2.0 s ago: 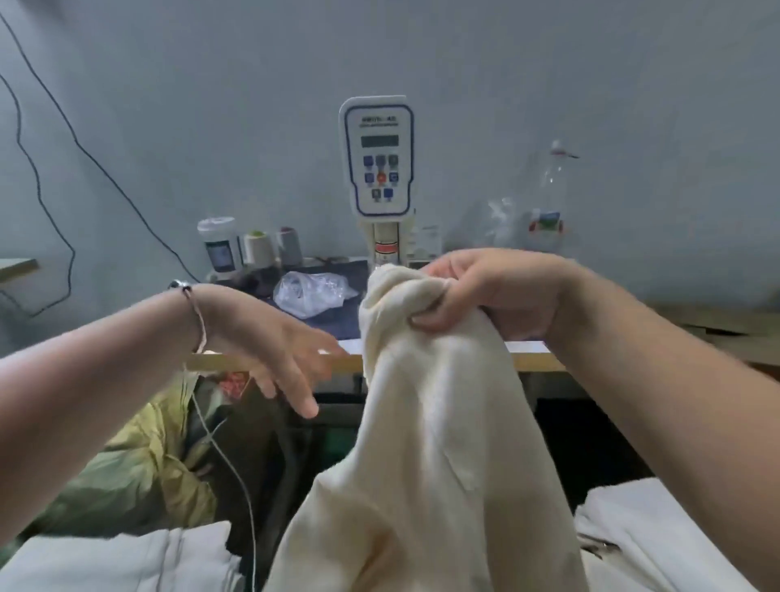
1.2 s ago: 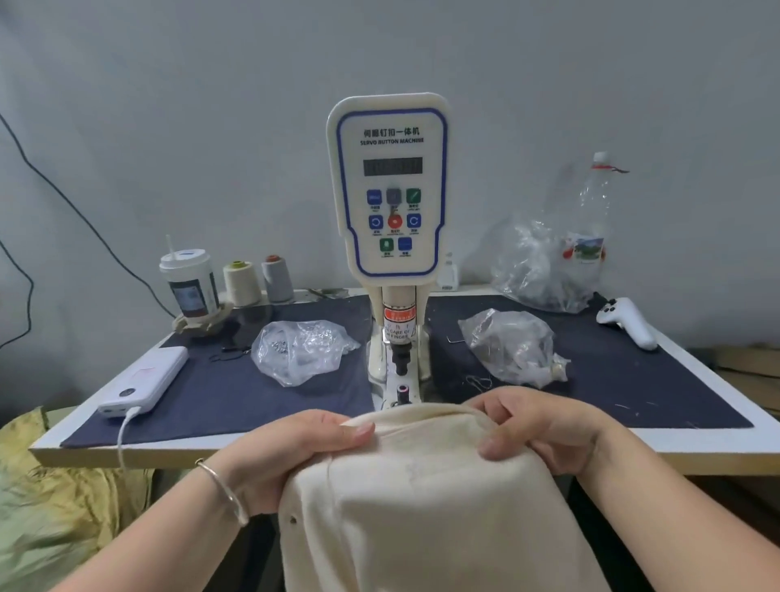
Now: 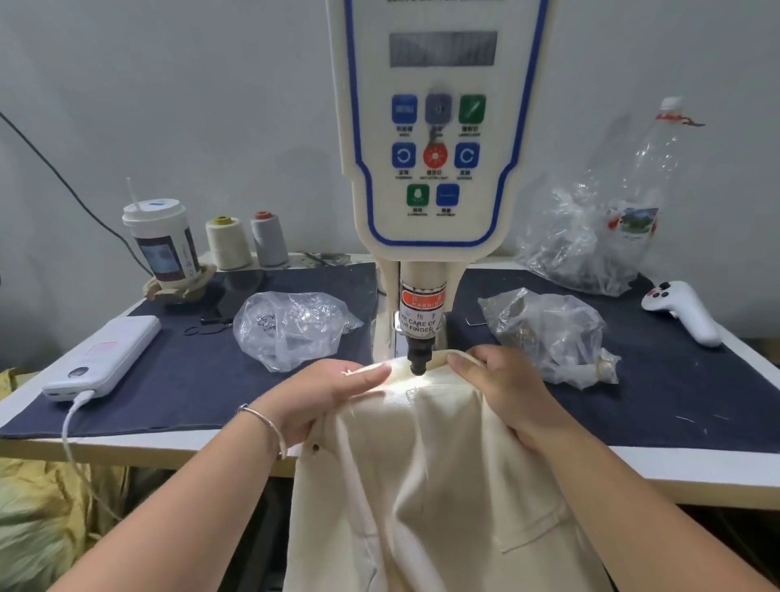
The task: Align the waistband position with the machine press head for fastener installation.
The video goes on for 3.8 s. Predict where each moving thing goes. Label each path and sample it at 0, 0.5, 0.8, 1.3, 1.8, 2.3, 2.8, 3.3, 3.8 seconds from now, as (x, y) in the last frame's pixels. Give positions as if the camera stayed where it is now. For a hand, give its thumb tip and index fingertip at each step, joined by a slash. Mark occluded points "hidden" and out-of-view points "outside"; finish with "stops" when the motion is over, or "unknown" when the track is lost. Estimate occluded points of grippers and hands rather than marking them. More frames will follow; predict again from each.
left hand: (397, 375)/(374, 396) (374, 386)/(386, 378) (383, 370)/(380, 388) (381, 360)/(378, 379) (383, 375)/(365, 391) (382, 378)/(365, 394) (384, 379)/(366, 394) (384, 381)/(363, 393) (381, 376)/(359, 392)
right hand: (448, 354)/(469, 382) (449, 358)/(460, 379) (456, 358)/(468, 380) (465, 361)/(476, 380) (467, 367)/(490, 387) (467, 370)/(487, 383) (470, 373)/(489, 388) (469, 373)/(488, 387) (469, 354)/(493, 378)

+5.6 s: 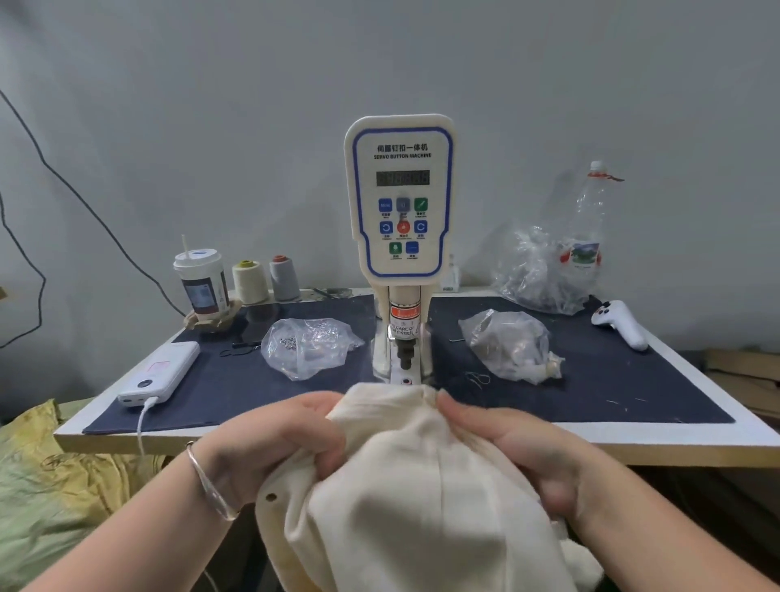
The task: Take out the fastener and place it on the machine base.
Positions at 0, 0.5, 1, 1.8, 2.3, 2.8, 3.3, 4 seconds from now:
cream pants: (414, 500) (316, 460) (309, 436) (325, 457) (325, 459) (323, 461) (328, 470) (329, 474)
left hand: (318, 483)/(364, 472) (279, 516)/(308, 466) (272, 359)/(287, 362) (306, 375)/(309, 386) stops
right hand: (435, 406)/(406, 439) (541, 363)/(520, 360) (506, 355)/(513, 359) (514, 357)/(512, 361) (510, 360)/(507, 366) (505, 360)/(507, 360) (517, 359)/(515, 360) (408, 374)/(410, 380)

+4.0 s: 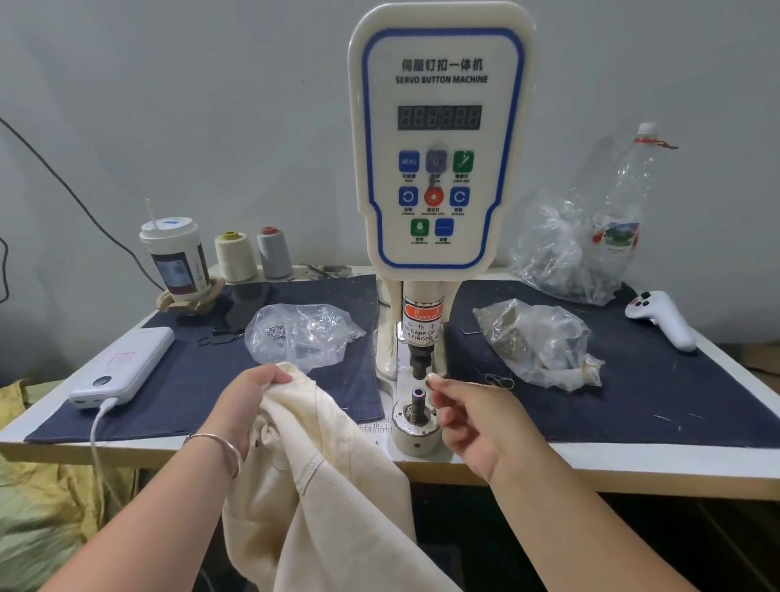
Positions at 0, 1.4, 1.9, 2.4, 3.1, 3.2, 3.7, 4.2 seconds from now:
cream pants: (323, 494) (322, 491) (323, 483) (318, 464) (305, 448) (305, 450) stops
right hand: (423, 384)/(424, 391) (422, 378)/(416, 382) (432, 380)/(412, 384) (301, 329)/(293, 333) (298, 324)/(297, 318) (298, 324)/(297, 319) (303, 326)/(297, 321) (306, 330)/(302, 319)

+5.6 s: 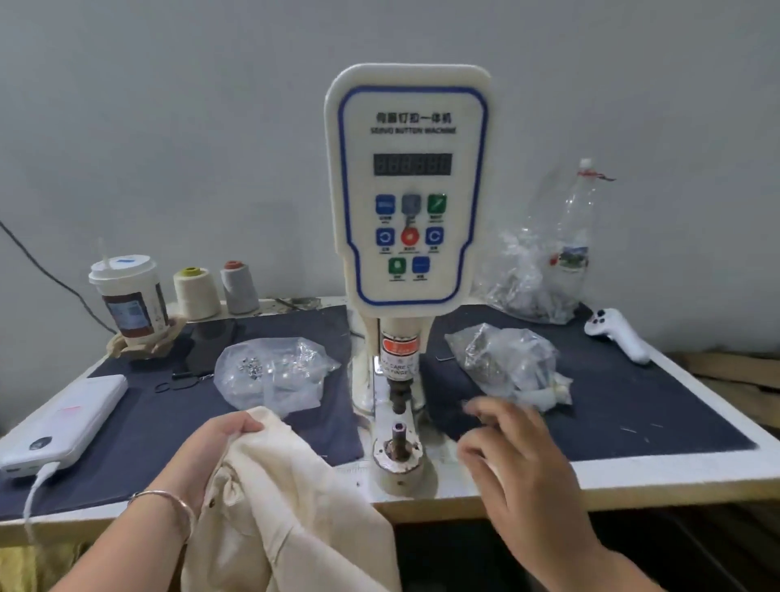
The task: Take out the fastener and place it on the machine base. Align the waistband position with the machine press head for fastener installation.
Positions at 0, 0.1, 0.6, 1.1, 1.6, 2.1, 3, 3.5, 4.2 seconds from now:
cream pants: (290, 519) (287, 520) (289, 520) (290, 521) (291, 527) (294, 529) (300, 547) (307, 553) outside
small metal fastener tack: hidden hidden hidden hidden hidden (489, 406) (400, 420) (403, 425) hidden
left hand: (262, 430)/(278, 447) (262, 432)/(280, 445) (270, 432)/(279, 445) (272, 430)/(282, 444) (270, 428)/(280, 436) (269, 427)/(278, 434) (270, 428)/(267, 443) (287, 432)/(285, 453) (412, 492)/(418, 493)
right hand: (457, 446)/(467, 457) (515, 421)/(522, 419) (518, 438)/(524, 439) (499, 429)/(501, 417) (495, 418)/(487, 422) (487, 408)/(491, 412) (396, 421)/(400, 417) (427, 414)/(428, 416) outside/(448, 552)

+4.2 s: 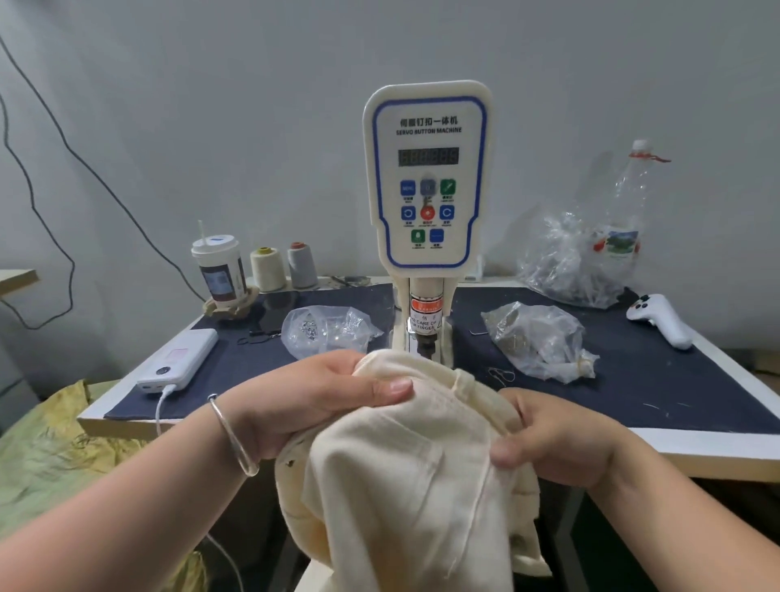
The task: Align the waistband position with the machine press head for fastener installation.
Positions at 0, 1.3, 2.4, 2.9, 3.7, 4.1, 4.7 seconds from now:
cream pants: (408, 476) (424, 459) (421, 463) (421, 465) (420, 463) (421, 463) (422, 471)
small metal fastener cap: hidden hidden hidden hidden hidden (427, 378) (424, 409)
left hand: (410, 389)/(421, 404) (395, 351)/(385, 375) (400, 370)/(374, 386) (396, 379)/(373, 395) (396, 378)/(374, 395) (397, 378)/(374, 397) (391, 389)/(390, 408)
right hand: (486, 473)/(444, 454) (442, 359)/(439, 362) (452, 364)/(472, 374) (452, 365)/(475, 371) (452, 366)/(476, 373) (451, 367)/(476, 374) (442, 396)/(438, 406)

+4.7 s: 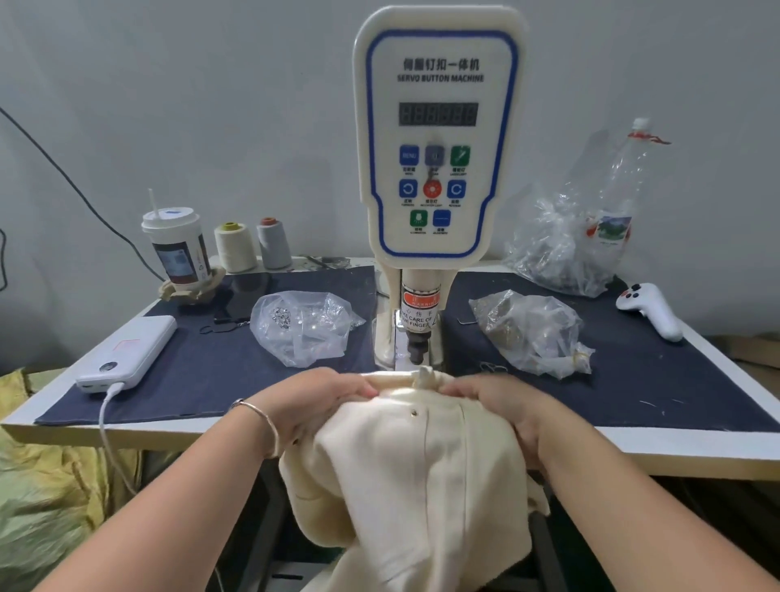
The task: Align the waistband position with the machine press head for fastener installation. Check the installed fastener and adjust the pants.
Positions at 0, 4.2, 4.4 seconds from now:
left hand: (377, 391)/(376, 410) outside outside

